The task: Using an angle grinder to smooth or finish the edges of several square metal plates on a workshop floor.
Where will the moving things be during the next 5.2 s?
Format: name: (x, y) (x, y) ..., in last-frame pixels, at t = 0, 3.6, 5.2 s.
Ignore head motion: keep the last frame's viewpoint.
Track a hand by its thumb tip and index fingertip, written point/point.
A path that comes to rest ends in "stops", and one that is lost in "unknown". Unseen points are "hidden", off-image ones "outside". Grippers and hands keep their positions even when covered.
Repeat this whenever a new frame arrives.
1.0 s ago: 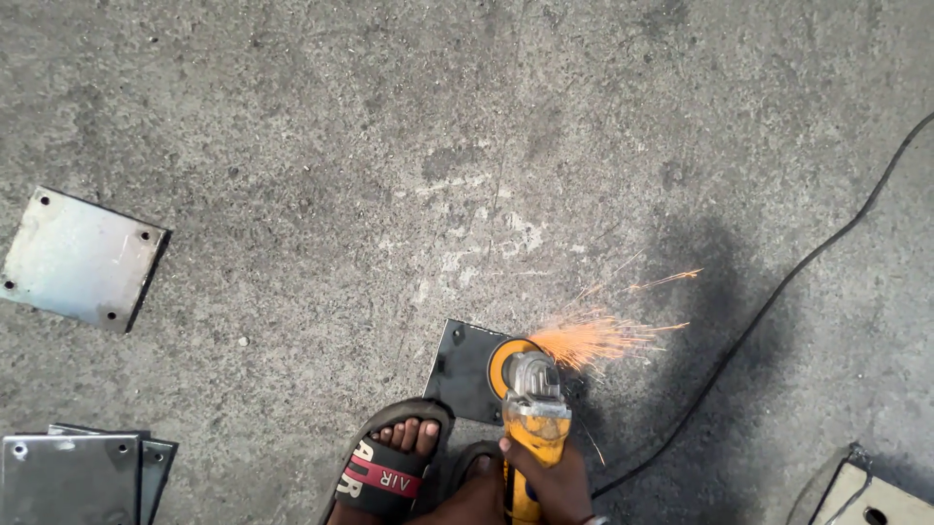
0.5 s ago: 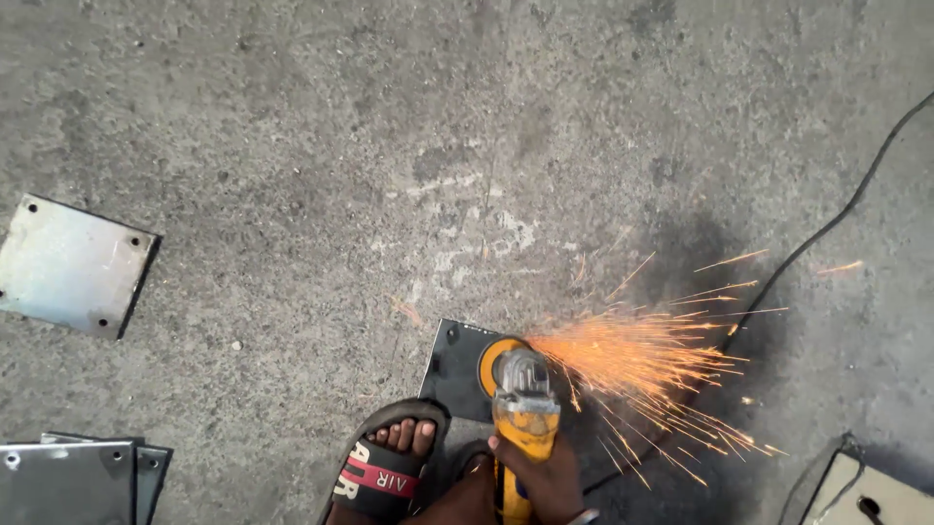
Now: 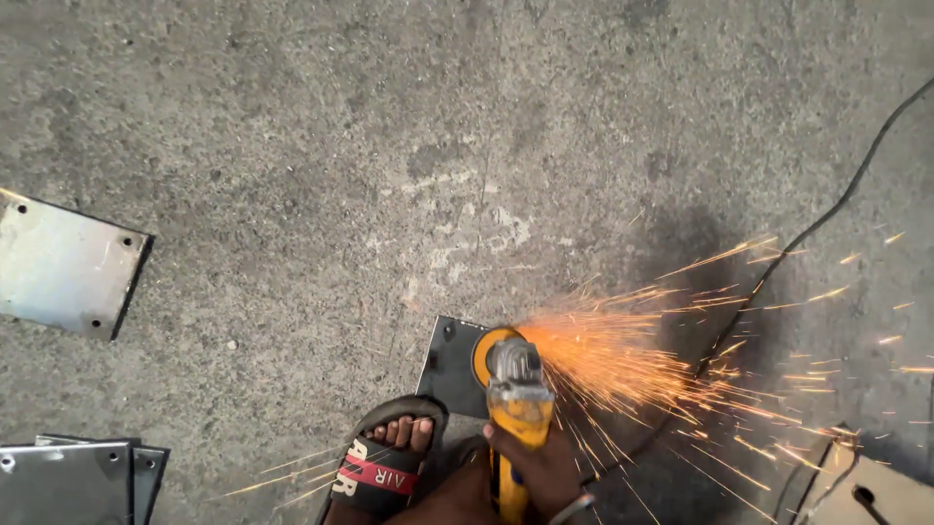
yellow angle grinder: (520, 403) (489, 403) (489, 395)
right hand: (492, 433)/(496, 424) (461, 437)/(470, 419) (460, 434)/(470, 426)

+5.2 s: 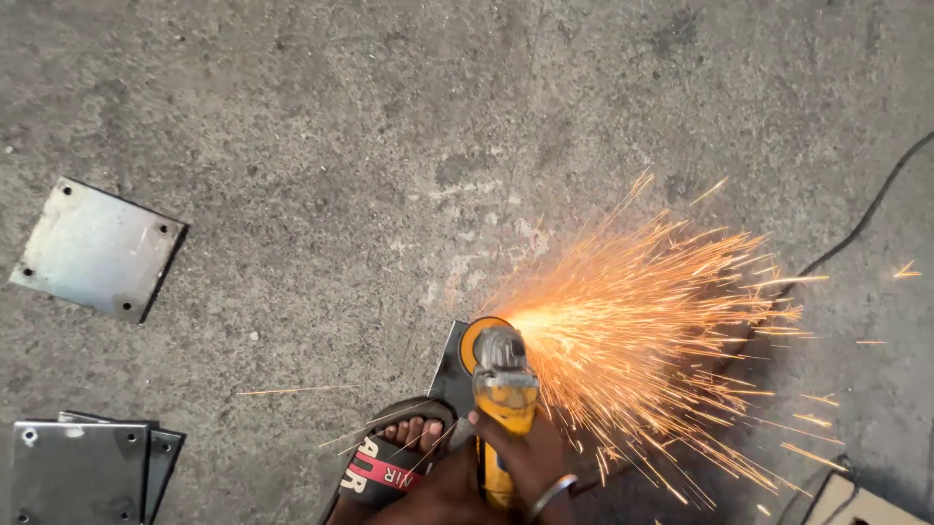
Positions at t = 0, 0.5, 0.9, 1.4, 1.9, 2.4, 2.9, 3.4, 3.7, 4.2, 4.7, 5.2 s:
yellow angle grinder: (505, 389) (513, 413) (524, 417) (518, 415) (516, 402) (535, 431) (529, 407) (528, 423) (526, 401) (538, 414) (542, 404) (570, 432)
right hand: (476, 425)/(484, 419) (482, 441)/(489, 426) (492, 443)/(501, 430) (485, 439)/(496, 419) (486, 429)/(498, 411) (500, 453)/(509, 438) (499, 432)/(509, 416) (497, 442)/(506, 426) (496, 428)/(504, 416) (506, 437)/(514, 431) (512, 431)/(518, 419) (530, 449)/(554, 432)

